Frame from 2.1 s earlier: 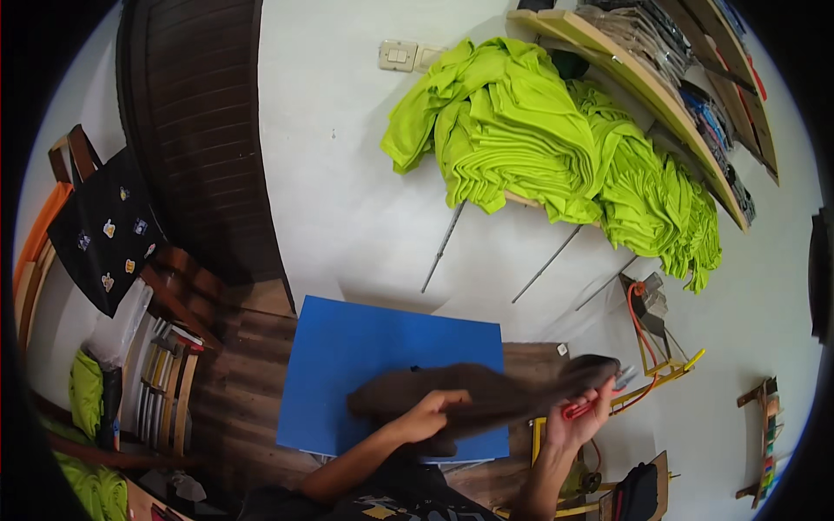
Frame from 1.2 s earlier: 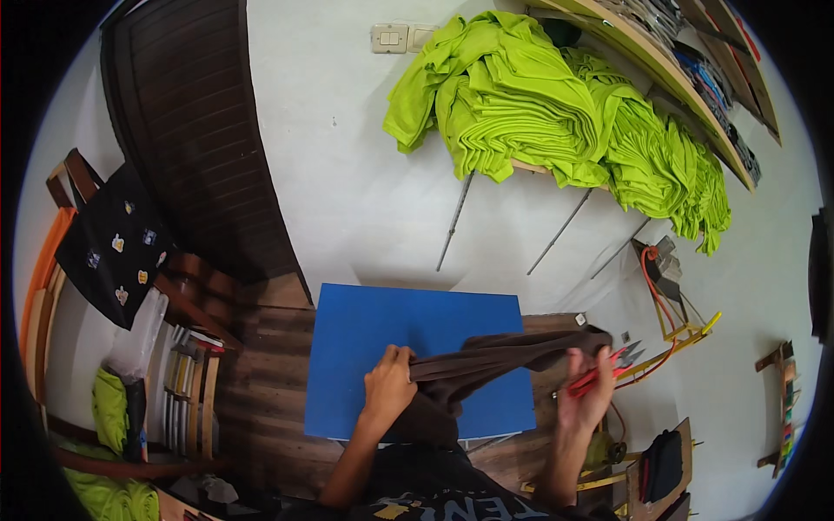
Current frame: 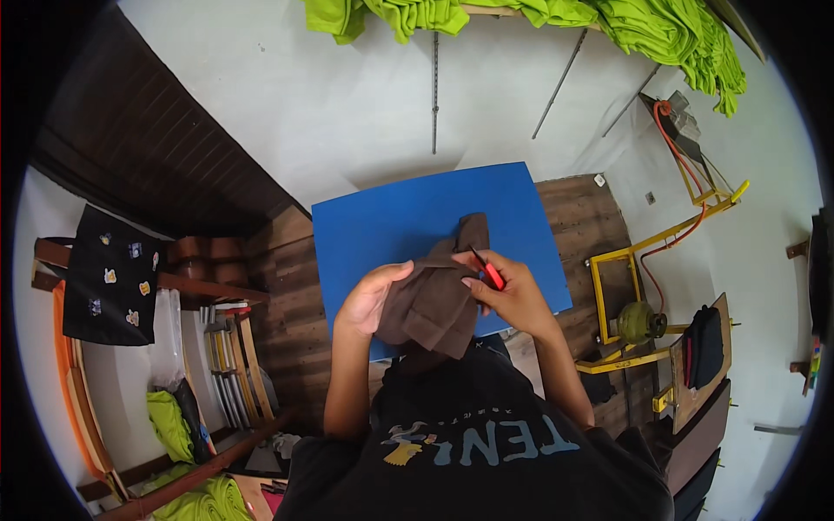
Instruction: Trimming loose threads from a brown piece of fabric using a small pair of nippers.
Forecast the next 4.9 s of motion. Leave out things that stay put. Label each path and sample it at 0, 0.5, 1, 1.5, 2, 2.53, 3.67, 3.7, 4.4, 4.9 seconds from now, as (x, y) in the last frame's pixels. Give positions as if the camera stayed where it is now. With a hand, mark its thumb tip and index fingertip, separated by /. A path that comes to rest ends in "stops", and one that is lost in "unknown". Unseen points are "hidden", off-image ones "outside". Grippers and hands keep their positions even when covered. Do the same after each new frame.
brown fabric garment: (437, 297) (432, 292) (432, 268) (389, 296) (396, 320) (450, 408) (390, 382) (393, 372) (440, 317) (399, 318)
red thread nippers: (489, 270) (499, 269) (505, 274) (492, 283) (516, 323) (692, 378) (761, 292) (760, 291) (491, 335) (417, 344)
left hand: (411, 270)/(434, 271) (418, 299)/(423, 289) (421, 277)/(430, 270) (458, 338)/(456, 292) (481, 382)/(443, 366) (485, 469)/(468, 444) (248, 349)/(239, 329) (244, 342)/(236, 324) (416, 343)/(407, 316) (392, 351)/(381, 349)
right hand: (465, 287)/(463, 266) (471, 270)/(473, 270) (478, 270)/(475, 261) (450, 299)/(461, 286) (479, 325)/(488, 318) (654, 366)/(666, 340) (782, 294)/(772, 283) (774, 282)/(765, 274) (460, 341)/(469, 329) (388, 352)/(387, 338)

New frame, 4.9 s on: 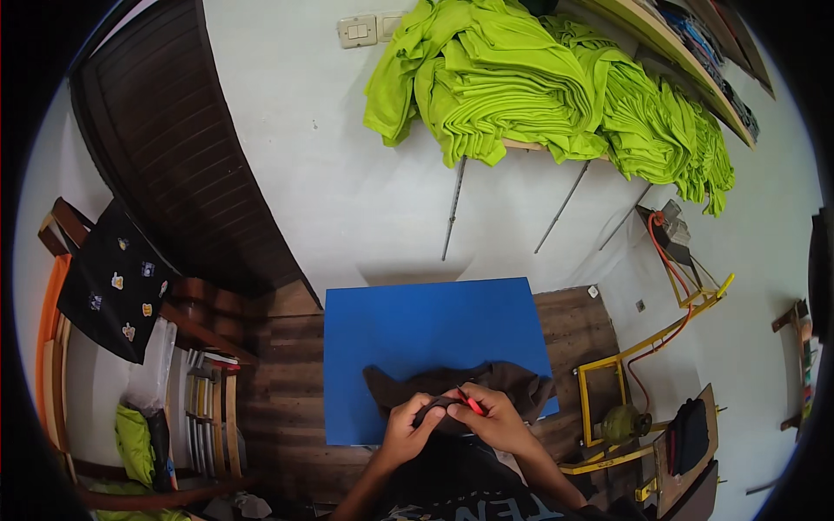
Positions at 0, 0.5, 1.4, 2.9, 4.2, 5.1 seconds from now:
brown fabric garment: (456, 386) (452, 366) (477, 349) (461, 364) (452, 364) (478, 391)
red thread nippers: (472, 404) (483, 373) (512, 338) (493, 374) (474, 369) (509, 398)
left hand: (445, 411)/(435, 409) (454, 393)/(437, 378) (472, 369)/(474, 360) (473, 385)/(477, 367) (449, 375)/(459, 369) (486, 400)/(497, 398)
right hand: (451, 408)/(448, 399) (460, 377)/(458, 366) (490, 345)/(492, 329) (486, 382)/(496, 364) (465, 378)/(476, 361) (502, 406)/(509, 389)

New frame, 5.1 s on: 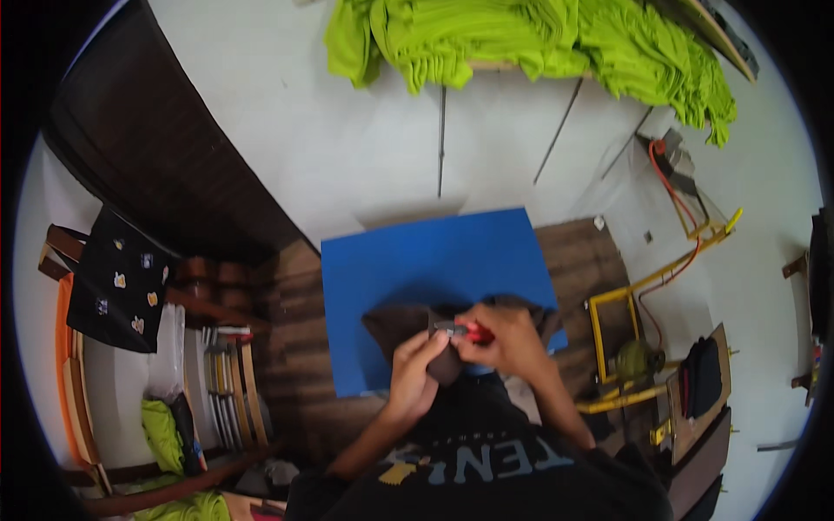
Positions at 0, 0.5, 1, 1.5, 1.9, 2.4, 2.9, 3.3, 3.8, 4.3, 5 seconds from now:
brown fabric garment: (430, 326) (433, 328) (436, 322) (444, 325) (455, 321) (496, 335) (585, 367) (591, 393) (580, 387) (586, 394) (602, 394)
red thread nippers: (467, 332) (468, 332) (466, 334) (478, 328) (487, 333) (529, 339) (613, 362) (622, 382) (621, 375) (630, 379) (637, 375)
left hand: (440, 336)/(454, 333) (448, 346)/(456, 330) (446, 340)/(454, 329) (454, 346)/(462, 330) (464, 346)/(471, 333) (506, 373)/(507, 340) (597, 382)/(597, 363) (600, 405)/(604, 388) (604, 398)/(608, 382) (606, 396)/(609, 380) (623, 401)/(626, 382)
right hand: (460, 342)/(466, 322) (461, 342)/(469, 323) (461, 343)/(466, 325) (469, 338)/(477, 321) (479, 342)/(487, 325) (520, 350)/(530, 329) (605, 372)/(613, 351) (612, 394)/(620, 375) (615, 390)/(620, 370) (621, 392)/(628, 372) (628, 388)/(635, 364)

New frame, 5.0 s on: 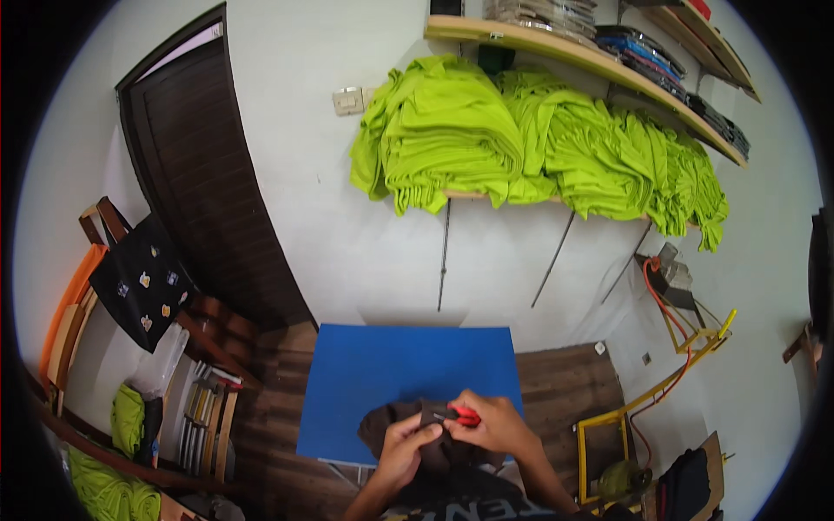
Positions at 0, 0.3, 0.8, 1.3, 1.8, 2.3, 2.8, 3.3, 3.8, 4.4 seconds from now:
brown fabric garment: (417, 417) (427, 396) (432, 380) (427, 375) (434, 378) (457, 379) (466, 376) (458, 370) (460, 378) (456, 393)
red thread nippers: (460, 417) (466, 391) (468, 376) (463, 377) (467, 379) (486, 394) (498, 390) (485, 384) (484, 394) (489, 403)
left hand: (438, 430)/(446, 418) (444, 403)/(451, 395) (447, 396)/(453, 378) (445, 387)/(452, 378) (450, 401)/(454, 379) (465, 401)/(467, 378) (473, 395)/(473, 373) (469, 394)/(468, 370) (468, 401)/(466, 375) (462, 416)/(461, 391)
right hand: (450, 425)/(458, 407) (456, 400)/(464, 386) (460, 384)/(467, 370) (456, 382)/(466, 371) (460, 387)/(469, 375) (478, 403)/(486, 389) (490, 400)/(497, 384) (478, 394)/(484, 377) (476, 402)/(485, 389) (479, 409)/(490, 397)

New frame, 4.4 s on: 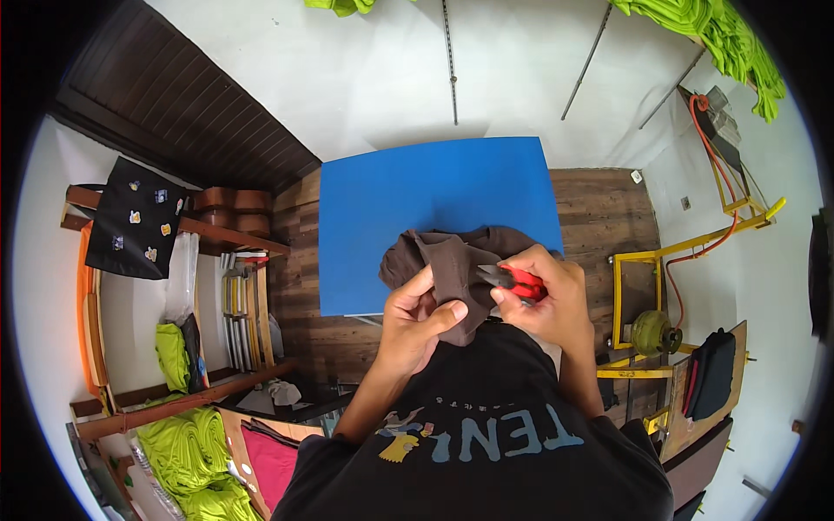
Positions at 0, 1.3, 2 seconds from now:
brown fabric garment: (450, 263) (424, 274) (430, 230)
red thread nippers: (512, 280) (477, 301) (495, 234)
left hand: (463, 309)/(459, 256) (449, 332)/(447, 281) (454, 283)/(454, 231)
right hand: (495, 291)/(513, 270) (463, 317)/(474, 291) (477, 246)/(494, 220)

